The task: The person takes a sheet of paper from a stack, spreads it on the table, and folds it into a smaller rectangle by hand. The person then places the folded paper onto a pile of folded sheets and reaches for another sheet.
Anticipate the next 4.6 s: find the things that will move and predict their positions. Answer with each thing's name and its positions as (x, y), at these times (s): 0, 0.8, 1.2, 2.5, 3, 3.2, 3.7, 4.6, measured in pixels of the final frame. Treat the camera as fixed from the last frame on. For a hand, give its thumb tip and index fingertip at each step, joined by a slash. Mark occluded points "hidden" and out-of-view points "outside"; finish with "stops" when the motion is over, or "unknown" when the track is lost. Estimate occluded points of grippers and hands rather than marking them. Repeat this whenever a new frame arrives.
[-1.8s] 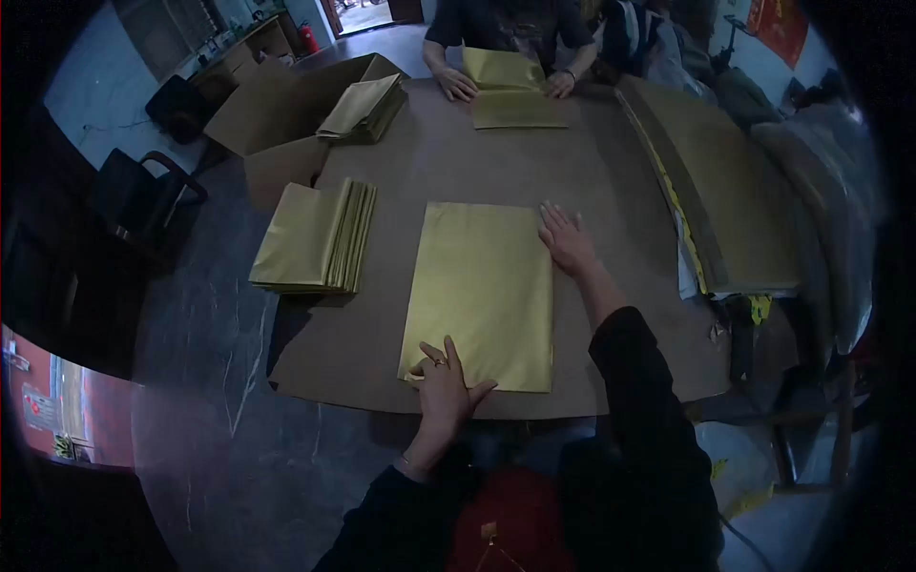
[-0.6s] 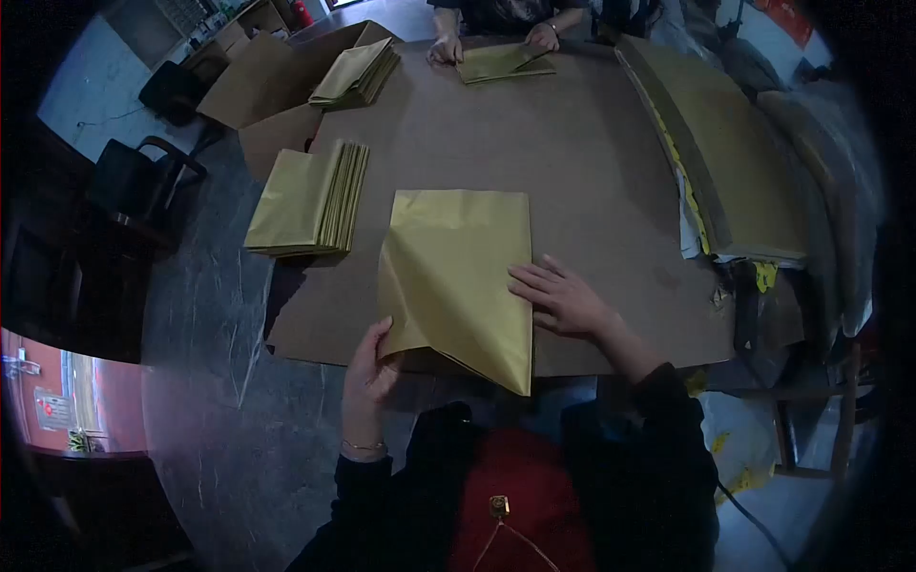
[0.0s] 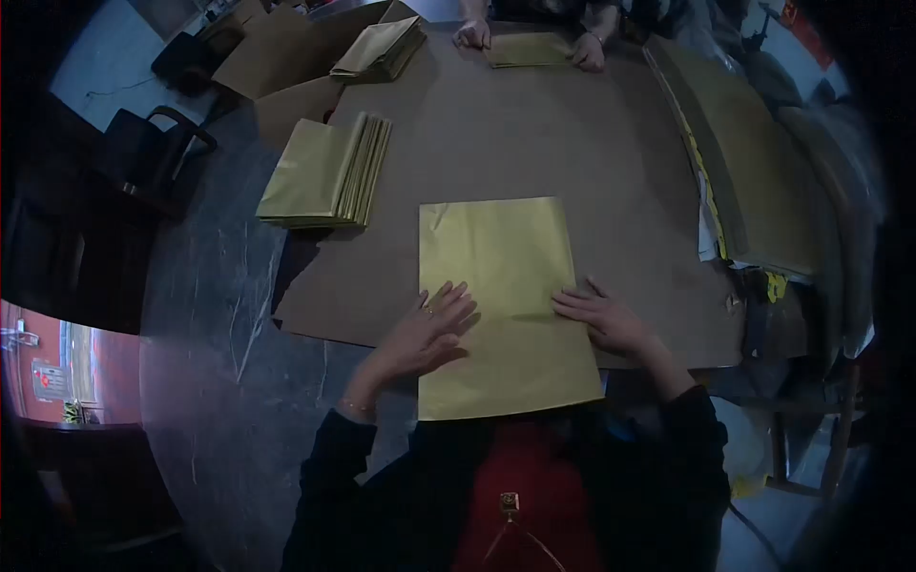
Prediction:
folded gold paper sheet: (502, 303) (491, 249) stops
left hand: (452, 329)/(459, 291) (430, 283)/(417, 274) (430, 288)/(424, 280) (441, 272)/(437, 249) (493, 243)/(474, 206) (492, 241)/(474, 205) (493, 238)/(475, 203) (481, 232)/(459, 201)
right hand: (579, 325)/(556, 306) (569, 259)/(576, 240) (563, 262)/(561, 248) (566, 268)/(562, 241) (564, 269)/(563, 240) (565, 271)/(564, 242) (566, 269)/(566, 240) (521, 227)/(536, 199)

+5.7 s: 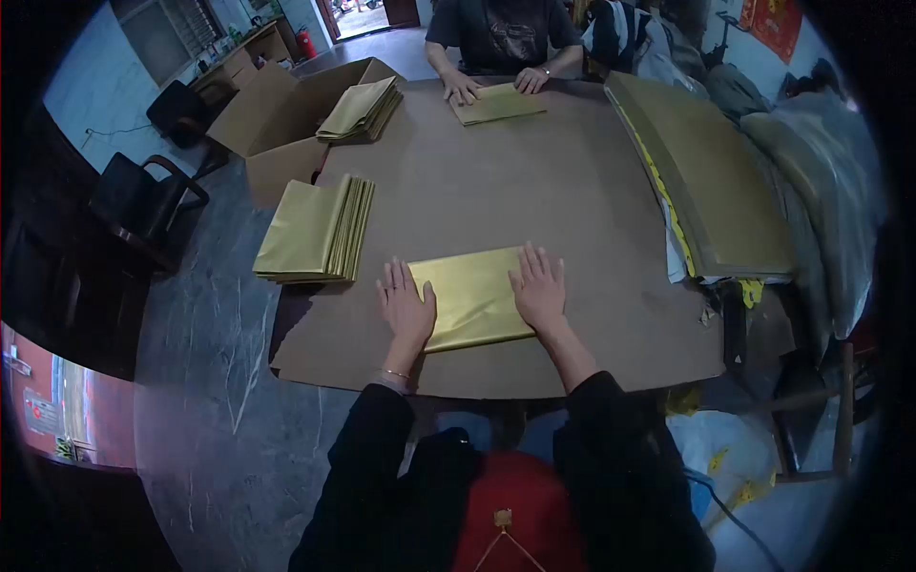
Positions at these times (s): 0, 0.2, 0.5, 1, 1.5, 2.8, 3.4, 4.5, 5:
folded gold paper sheet: (474, 299) (474, 297) (470, 298) (469, 298) (480, 298) (481, 298) (478, 296) (318, 201) (310, 226)
left hand: (426, 283)/(400, 260) (467, 300)/(470, 276) (499, 305)/(480, 275) (471, 310)/(446, 282) unknown
right hand: (512, 275)/(524, 249) (514, 275)/(524, 248) (514, 276)/(524, 249) (514, 275)/(522, 250) (559, 319)/(557, 336) (446, 313)/(459, 275) (568, 274)/(560, 263) (537, 352)/(537, 355) (531, 355)/(534, 354)

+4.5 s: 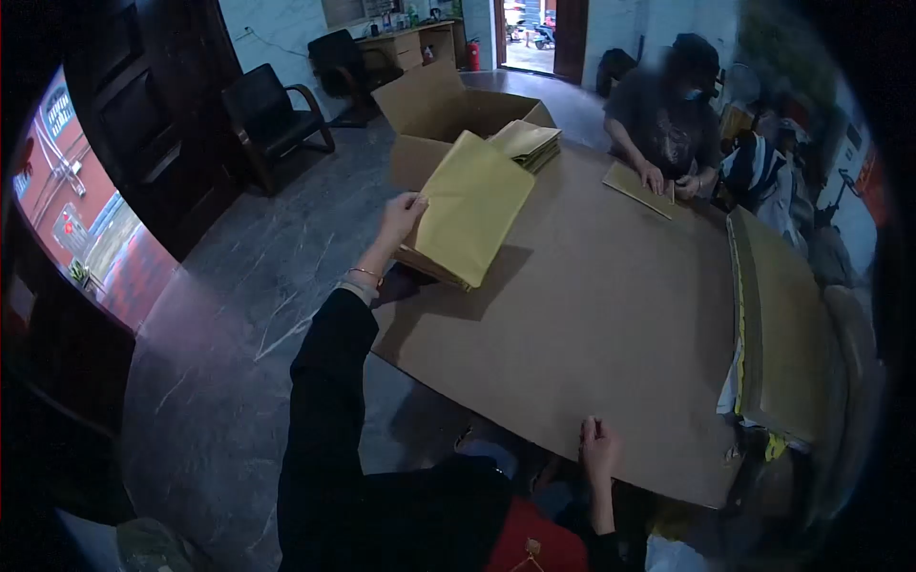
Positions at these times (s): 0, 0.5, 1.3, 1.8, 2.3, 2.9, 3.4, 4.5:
folded gold paper sheet: (469, 207) (442, 224) stops
left hand: (425, 201)/(423, 200) (407, 213)/(405, 210) (555, 399)/(565, 387) (542, 403)/(547, 395) stops
right hand: (588, 422)/(586, 425) (586, 422)/(587, 422) (762, 418)/(771, 410) (766, 415)/(769, 404) (772, 404)/(772, 401) (772, 404)/(776, 396) (774, 406)/(772, 400) (771, 405)/(771, 404)

